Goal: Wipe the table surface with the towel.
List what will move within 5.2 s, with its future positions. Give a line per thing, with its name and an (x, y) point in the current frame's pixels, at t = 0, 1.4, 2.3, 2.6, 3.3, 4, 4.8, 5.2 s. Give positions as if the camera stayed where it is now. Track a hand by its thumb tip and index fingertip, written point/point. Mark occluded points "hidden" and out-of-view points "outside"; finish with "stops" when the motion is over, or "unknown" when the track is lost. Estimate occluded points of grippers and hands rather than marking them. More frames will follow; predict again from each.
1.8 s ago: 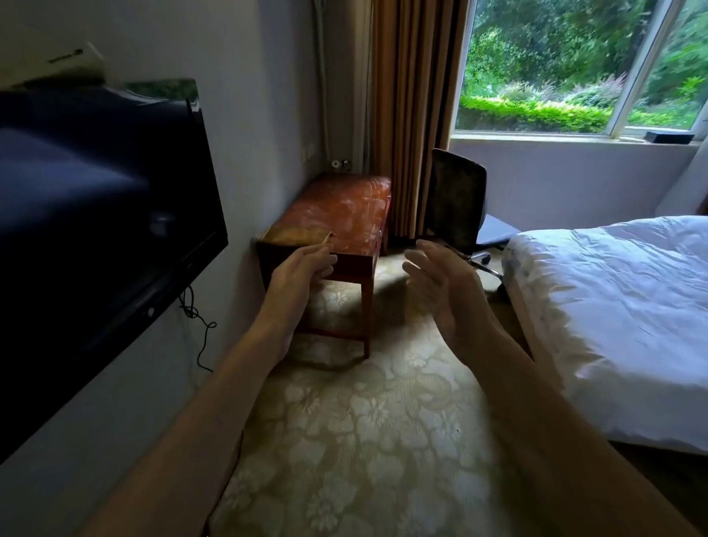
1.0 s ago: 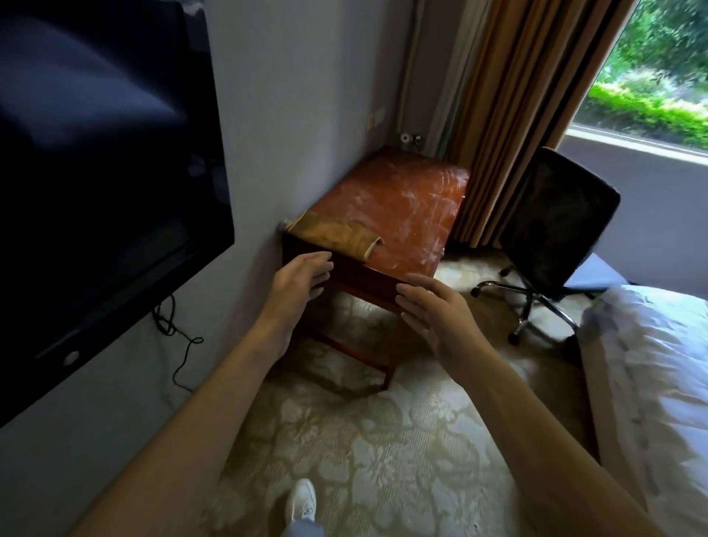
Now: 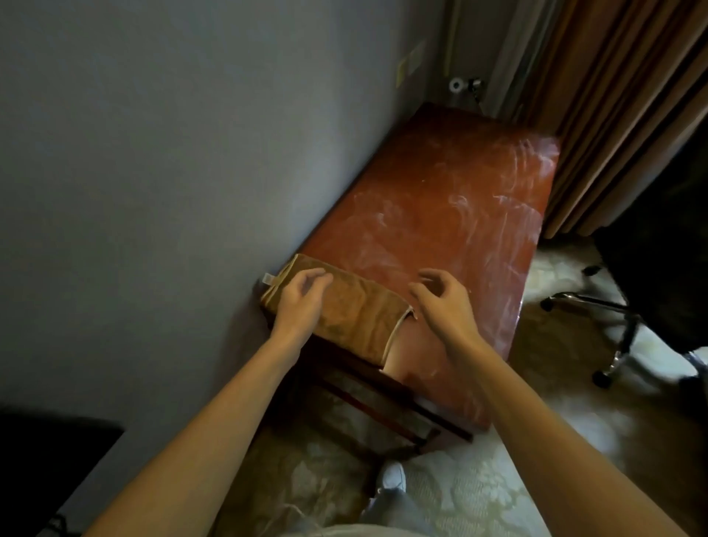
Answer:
folded brown towel: (337, 307) (337, 305) (349, 278) (355, 266) (363, 242) (328, 294) (369, 349) (383, 355)
left hand: (326, 274)/(331, 273) (330, 294)/(329, 271) (340, 274)/(340, 248) (348, 261)/(349, 236) (359, 239)/(362, 216) (321, 284)/(323, 259) (364, 344)/(362, 311) (380, 351)/(384, 320)
right hand: (411, 280)/(418, 268) (334, 311)/(348, 290) (345, 285)/(357, 263) (352, 272)/(364, 251) (362, 249)/(374, 230) (325, 300)/(341, 278) (371, 364)/(386, 336) (391, 360)/(405, 339)

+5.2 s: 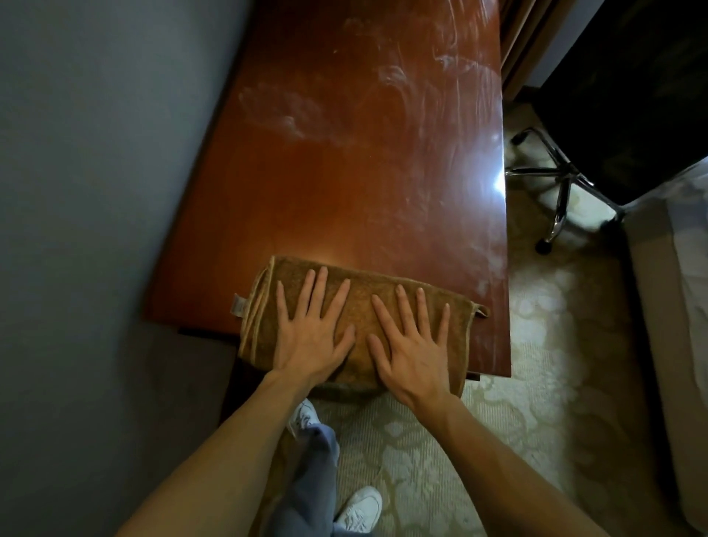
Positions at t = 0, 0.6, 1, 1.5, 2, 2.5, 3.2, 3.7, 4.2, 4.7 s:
folded brown towel: (358, 327) (367, 267) (370, 220) (372, 183) (370, 196) (363, 277) (418, 347) (436, 311) (443, 242) (443, 207)
left hand: (353, 324)/(344, 279) (361, 258)/(353, 217) (364, 211)/(356, 172) (366, 175)/(360, 137) (367, 188)/(355, 152) (363, 268)/(347, 228) (416, 349)/(405, 301) (443, 304)/(433, 260) (447, 237)/(439, 199) (449, 204)/(442, 166)
right hand: (373, 332)/(381, 295) (380, 268)/(385, 231) (383, 219)/(388, 187) (384, 181)/(389, 150) (382, 192)/(386, 161) (376, 279)/(382, 241) (433, 365)/(444, 323) (458, 306)/(471, 269) (459, 238)/(472, 210) (462, 202)/(475, 177)

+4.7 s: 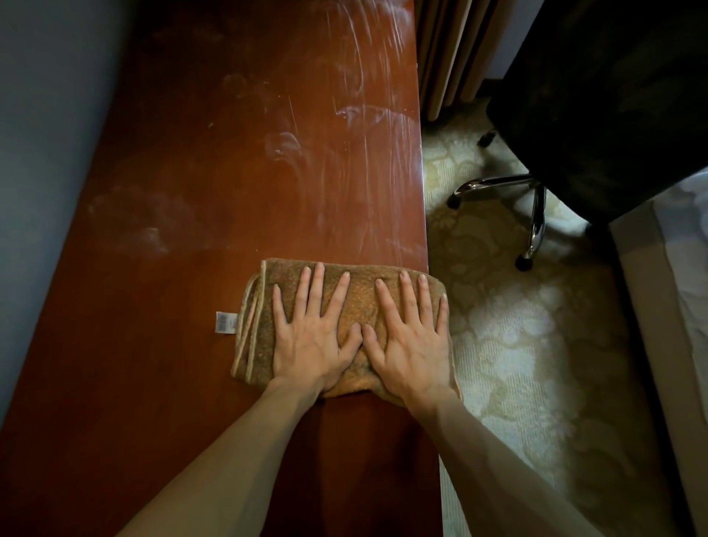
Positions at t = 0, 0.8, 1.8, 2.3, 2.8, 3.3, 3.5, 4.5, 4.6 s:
folded brown towel: (347, 329) (348, 273) (351, 182) (351, 155) (351, 151) (348, 287) (336, 343) (270, 416) (265, 398)
left hand: (355, 323)/(342, 273) (356, 266)/(341, 222) (359, 172)/(345, 135) (359, 147)/(346, 111) (360, 143)/(343, 109) (356, 282)/(335, 240) (334, 340)/(314, 294) (262, 413)/(239, 361) (258, 396)/(236, 344)
right hand: (369, 323)/(386, 281) (370, 266)/(384, 227) (371, 174)/(382, 142) (373, 147)/(383, 117) (375, 144)/(383, 115) (372, 280)/(380, 239) (351, 339)/(361, 291) (278, 415)/(285, 359) (275, 398)/(281, 343)

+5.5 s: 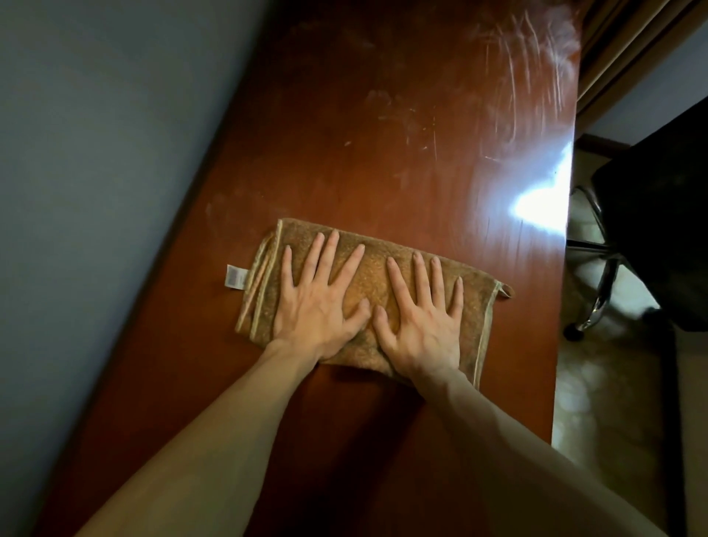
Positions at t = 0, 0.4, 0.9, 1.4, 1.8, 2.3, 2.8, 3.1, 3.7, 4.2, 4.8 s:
folded brown towel: (370, 302) (374, 245) (379, 196) (384, 169) (385, 205) (362, 338) (278, 464) (259, 465) (245, 381) (249, 311) (267, 221)
left hand: (365, 297)/(356, 243) (371, 240)/(365, 190) (378, 189)/(371, 142) (382, 160)/(376, 117) (382, 199)/(372, 154) (355, 331)/(346, 279) (264, 459)/(253, 398) (249, 463)/(233, 400) (235, 375)/(217, 316) (241, 306)/(228, 249) (256, 214)/(249, 162)
right hand: (381, 306)/(397, 259) (384, 247)/(402, 206) (390, 194)/(406, 159) (394, 167)/(410, 133) (395, 204)/(413, 169) (371, 338)/(392, 292) (279, 467)/(301, 404) (266, 465)/(283, 403) (252, 384)/(264, 328) (257, 313)/(273, 264) (266, 219)/(287, 178)

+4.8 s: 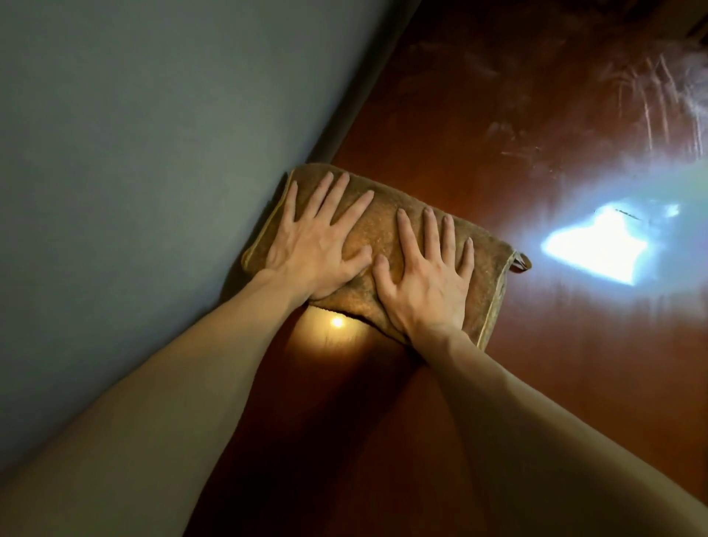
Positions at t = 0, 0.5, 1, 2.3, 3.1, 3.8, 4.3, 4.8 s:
folded brown towel: (378, 255) (400, 187) (425, 133) (444, 97) (405, 256) (454, 388) (490, 328) (517, 250)
left hand: (368, 246)/(367, 187) (392, 177)/(392, 128) (415, 119)/(419, 77) (432, 87)/(429, 47) (399, 248)/(388, 191) (453, 382)/(456, 313) (493, 320)/(496, 257) (523, 243)/(525, 187)
right hand: (382, 253)/(407, 210) (402, 185)/(428, 148) (425, 122)/(448, 94) (441, 87)/(460, 56) (415, 252)/(435, 211) (469, 402)/(501, 354) (508, 338)/(538, 294) (536, 258)/(565, 219)

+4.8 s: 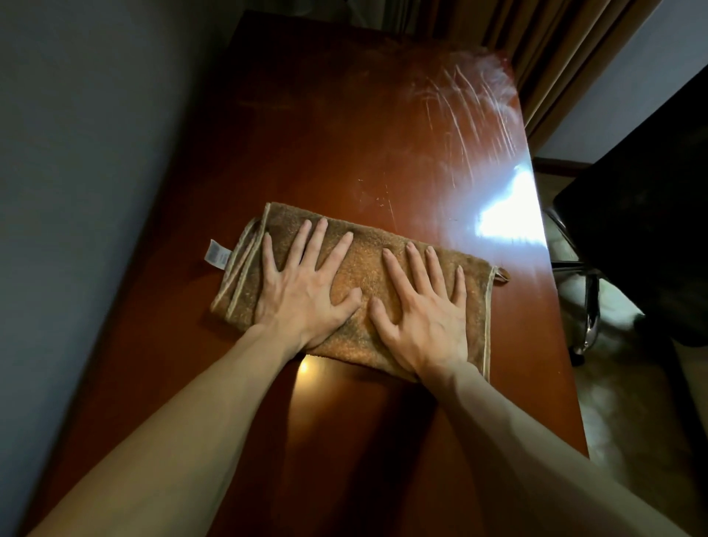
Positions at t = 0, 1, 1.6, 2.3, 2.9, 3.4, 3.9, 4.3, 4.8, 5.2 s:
folded brown towel: (356, 291) (370, 197) (373, 166) (370, 164) (364, 277) (409, 438) (443, 471) (459, 363) (462, 278) (458, 237)
left hand: (358, 284)/(346, 227) (375, 189)/(360, 144) (377, 159)/(361, 117) (379, 162)/(355, 124) (375, 276)/(344, 225) (421, 444)/(388, 365) (455, 472)/(433, 387) (474, 360)/(453, 296) (480, 273)/(459, 222) (478, 231)/(457, 186)
right hand: (374, 295)/(393, 247) (387, 196)/(399, 160) (389, 163)/(398, 131) (388, 163)/(392, 129) (385, 283)/(388, 237) (437, 452)/(446, 385) (474, 488)/(489, 419) (495, 370)/(502, 318) (498, 280)/(501, 238) (496, 237)/(498, 200)

